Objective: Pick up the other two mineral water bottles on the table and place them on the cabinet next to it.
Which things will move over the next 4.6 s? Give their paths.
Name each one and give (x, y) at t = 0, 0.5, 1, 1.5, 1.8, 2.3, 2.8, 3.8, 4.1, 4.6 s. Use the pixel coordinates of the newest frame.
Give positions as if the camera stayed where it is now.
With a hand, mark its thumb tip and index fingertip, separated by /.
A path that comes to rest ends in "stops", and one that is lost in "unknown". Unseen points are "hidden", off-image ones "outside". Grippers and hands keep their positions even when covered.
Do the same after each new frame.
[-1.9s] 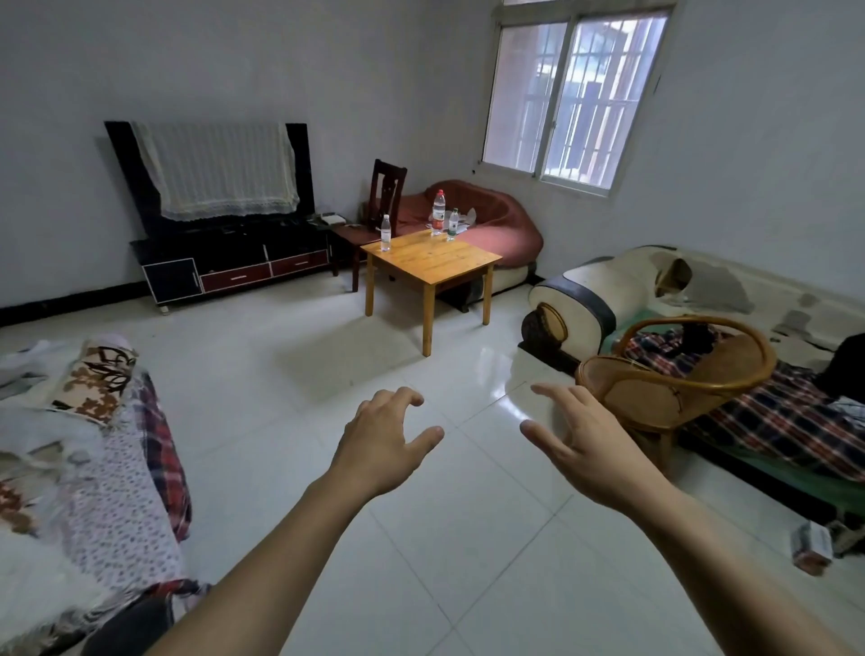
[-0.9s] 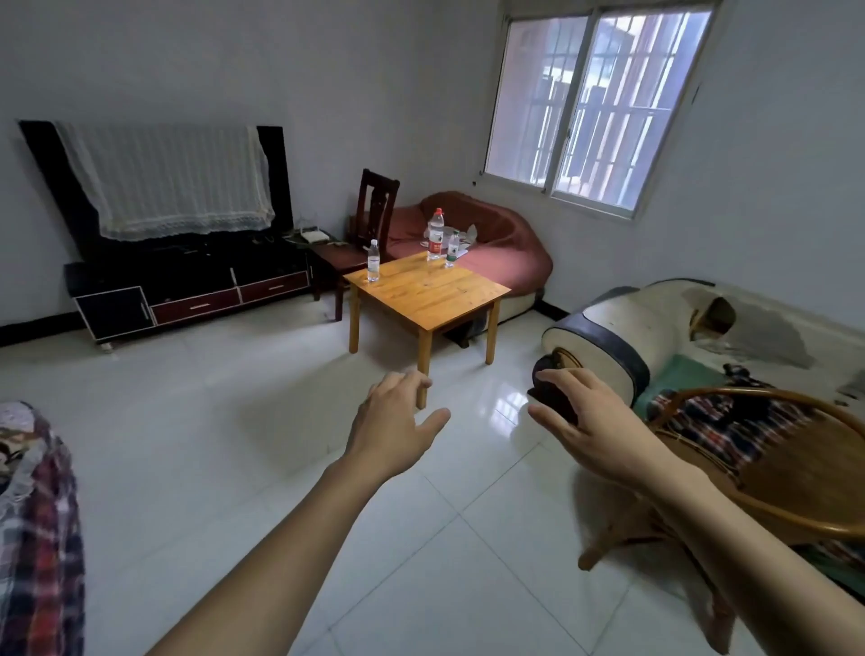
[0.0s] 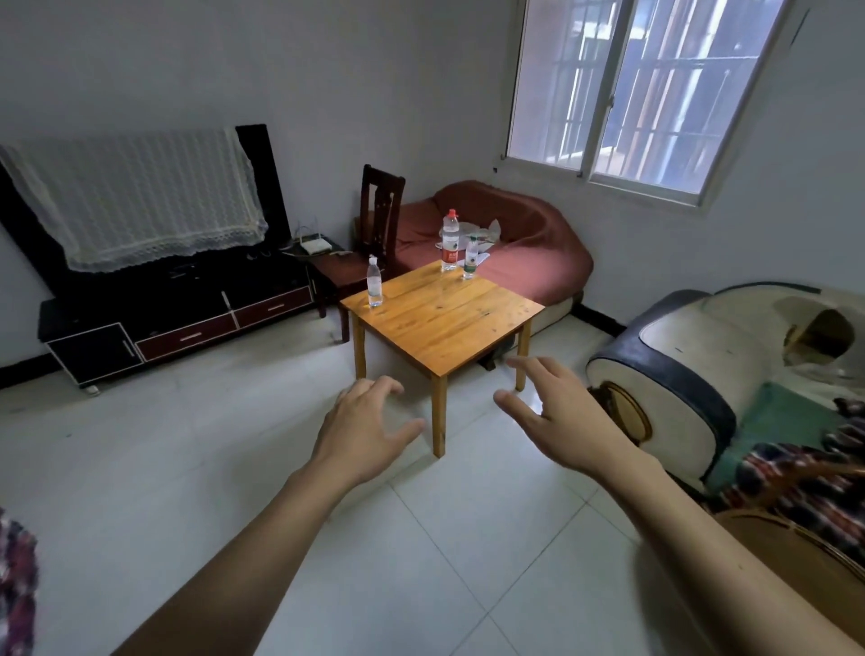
left hand: (423, 416)/(403, 386) (389, 314)/(377, 298) (376, 262)/(366, 251) (364, 234)/(356, 229) (353, 227)/(347, 222) (354, 224)/(350, 220) (365, 220)/(361, 218) (372, 267)/(373, 262) (376, 275)/(377, 269) (383, 267)/(386, 261)
right hand: (497, 389)/(506, 355) (429, 293)/(442, 277) (404, 245)/(413, 234) (388, 220)/(393, 213) (378, 218)/(386, 213) (375, 215)/(383, 210) (386, 217)/(392, 215) (387, 248)/(397, 248) (393, 251)/(403, 253) (408, 250)/(418, 253)

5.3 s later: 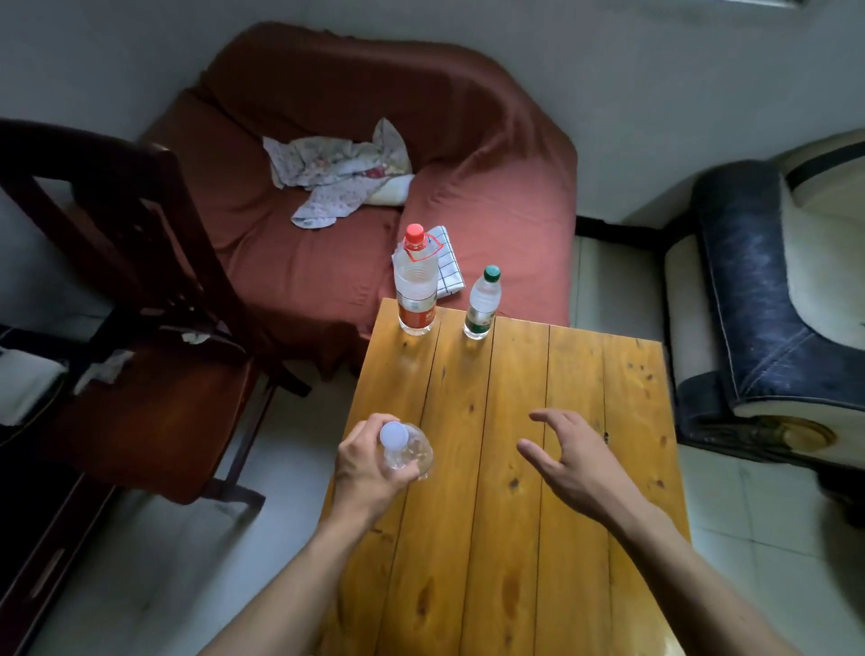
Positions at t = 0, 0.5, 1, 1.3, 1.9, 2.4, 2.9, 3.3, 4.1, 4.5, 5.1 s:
small clear water bottle with pale lavender cap: (404, 448) (412, 377) (428, 347) (432, 348) (431, 351) (432, 353) (436, 357) (439, 364) (451, 350) (493, 303) (730, 414)
small water bottle with green cap and green label: (482, 303) (482, 303) (482, 303) (482, 303) (484, 303) (484, 309) (488, 360) (488, 362) (526, 351) (580, 342) outside
left hand: (424, 467)/(399, 431) (428, 383)/(407, 353) (438, 347)/(427, 320) (442, 349)/(430, 318) (443, 351)/(430, 320) (445, 351)/(432, 319) (451, 357)/(438, 326) (454, 366)/(438, 336) (475, 357)/(448, 330) (516, 322)/(485, 285) (828, 530)/(794, 373)
right hand: (518, 439)/(529, 407) (500, 375)/(512, 351) (495, 337)/(504, 320) (489, 330)/(496, 317) (469, 304)/(498, 282) (468, 302)/(489, 287) (476, 357)/(491, 335) (472, 361)/(493, 339) (509, 351)/(536, 324) (569, 343)/(599, 298) outside

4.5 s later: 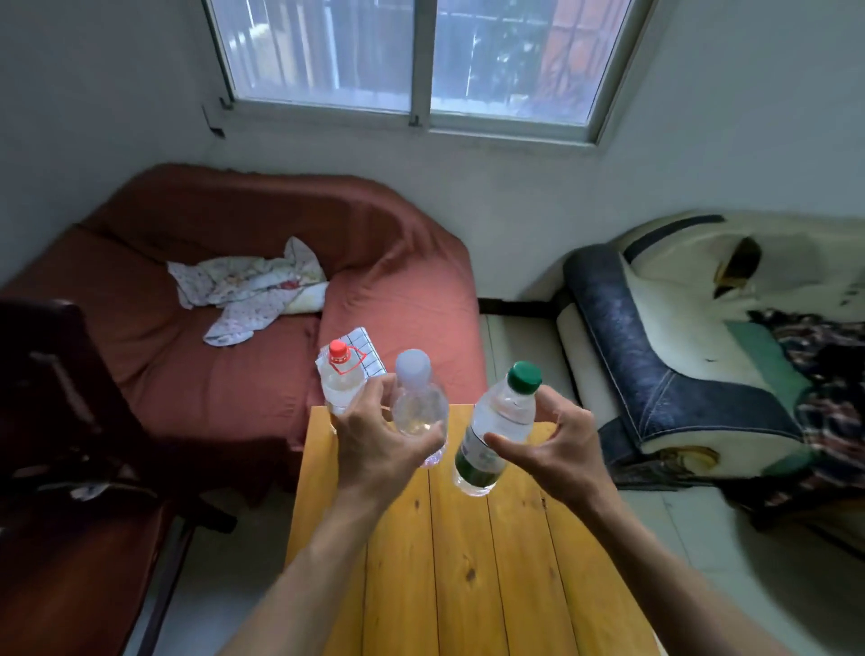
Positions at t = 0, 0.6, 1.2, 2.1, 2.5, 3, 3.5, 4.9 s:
small clear water bottle with pale lavender cap: (419, 408) (611, 510) hidden hidden hidden hidden hidden hidden
small water bottle with green cap and green label: (496, 430) (781, 589) hidden hidden hidden hidden hidden hidden
left hand: (441, 427)/(409, 400) (661, 557)/(616, 449) unknown
right hand: (485, 437)/(500, 395) (772, 628)/(844, 564) unknown

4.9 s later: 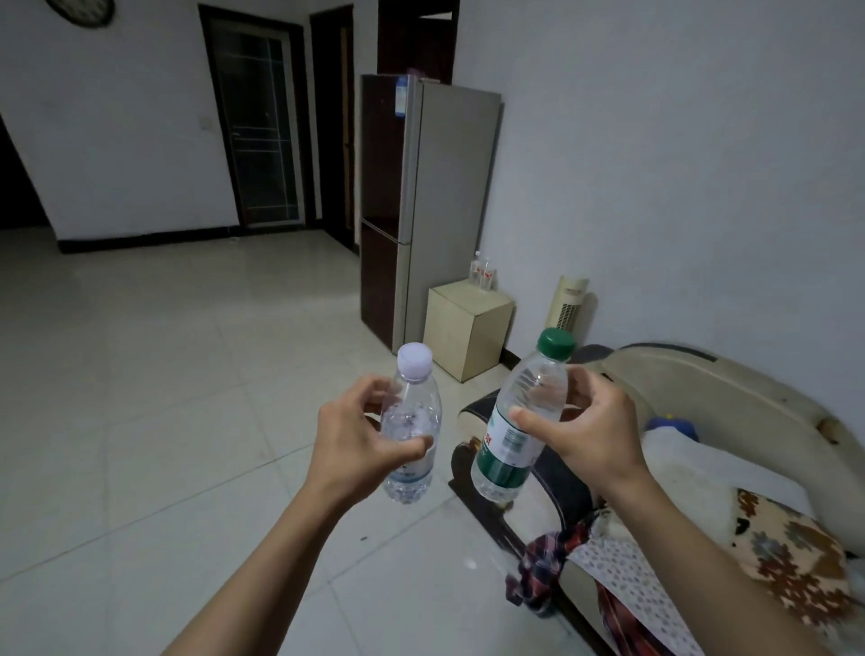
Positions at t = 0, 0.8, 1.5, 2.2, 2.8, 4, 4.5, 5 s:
small clear water bottle with pale lavender cap: (411, 425) (381, 260) (394, 220) (437, 206) (454, 203) (483, 209) (482, 218) (483, 237)
small water bottle with green cap and green label: (522, 418) (432, 229) (421, 207) (464, 193) (480, 198) (504, 203) (508, 212) (512, 237)
left hand: (429, 444)/(404, 399) (387, 267)/(377, 252) (399, 225)/(393, 212) (441, 209)/(437, 200) (457, 207)/(453, 198) (486, 213)/(482, 206) (487, 222)/(481, 214) (489, 240)/(481, 234)
right hand: (511, 416)/(534, 382) (431, 254)/(444, 243) (427, 225)/(438, 215) (464, 205)/(475, 202) (478, 202)/(489, 197) (502, 206)/(509, 202) (506, 219)/(510, 213) (509, 239)/(513, 238)

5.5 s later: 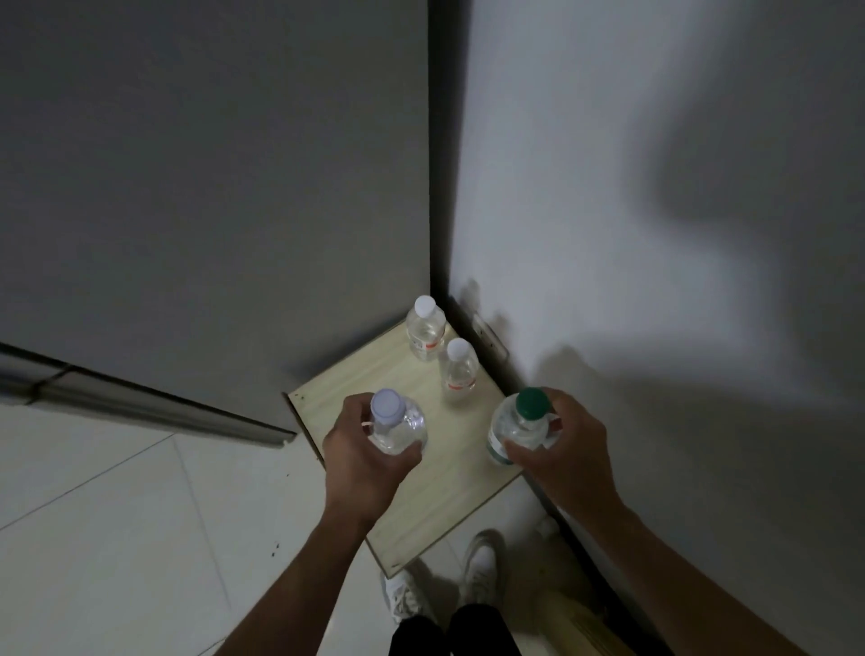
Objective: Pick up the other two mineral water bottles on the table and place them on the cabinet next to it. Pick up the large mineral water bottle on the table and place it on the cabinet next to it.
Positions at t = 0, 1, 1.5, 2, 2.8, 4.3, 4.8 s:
small clear water bottle with pale lavender cap: (396, 423) (413, 401) (414, 395) (417, 393) (417, 393) hidden hidden
small water bottle with green cap and green label: (518, 427) (497, 412) (499, 410) (503, 406) (529, 519) hidden hidden
left hand: (422, 448)/(389, 405) (429, 418)/(404, 385) (431, 411)/(404, 377) (431, 408)/(397, 368) (332, 112)/(266, 68) unknown
right hand: (498, 444)/(524, 400) (485, 421)/(500, 396) (487, 428)/(504, 396) (490, 419)/(518, 375) (521, 24)/outside unknown

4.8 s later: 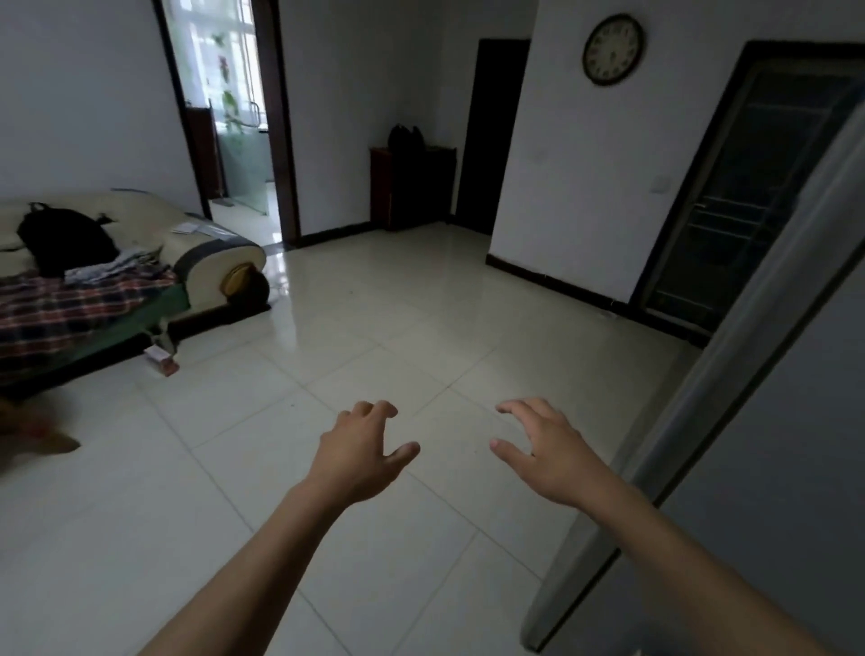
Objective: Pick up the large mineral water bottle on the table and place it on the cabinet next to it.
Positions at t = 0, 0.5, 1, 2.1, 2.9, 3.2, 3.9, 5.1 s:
left hand: (418, 438)/(394, 405) (234, 448)/(198, 425) (208, 460)/(144, 450) outside outside outside unknown
right hand: (491, 436)/(497, 405) (346, 396)/(348, 368) (315, 381)/(300, 353) outside outside outside outside unknown

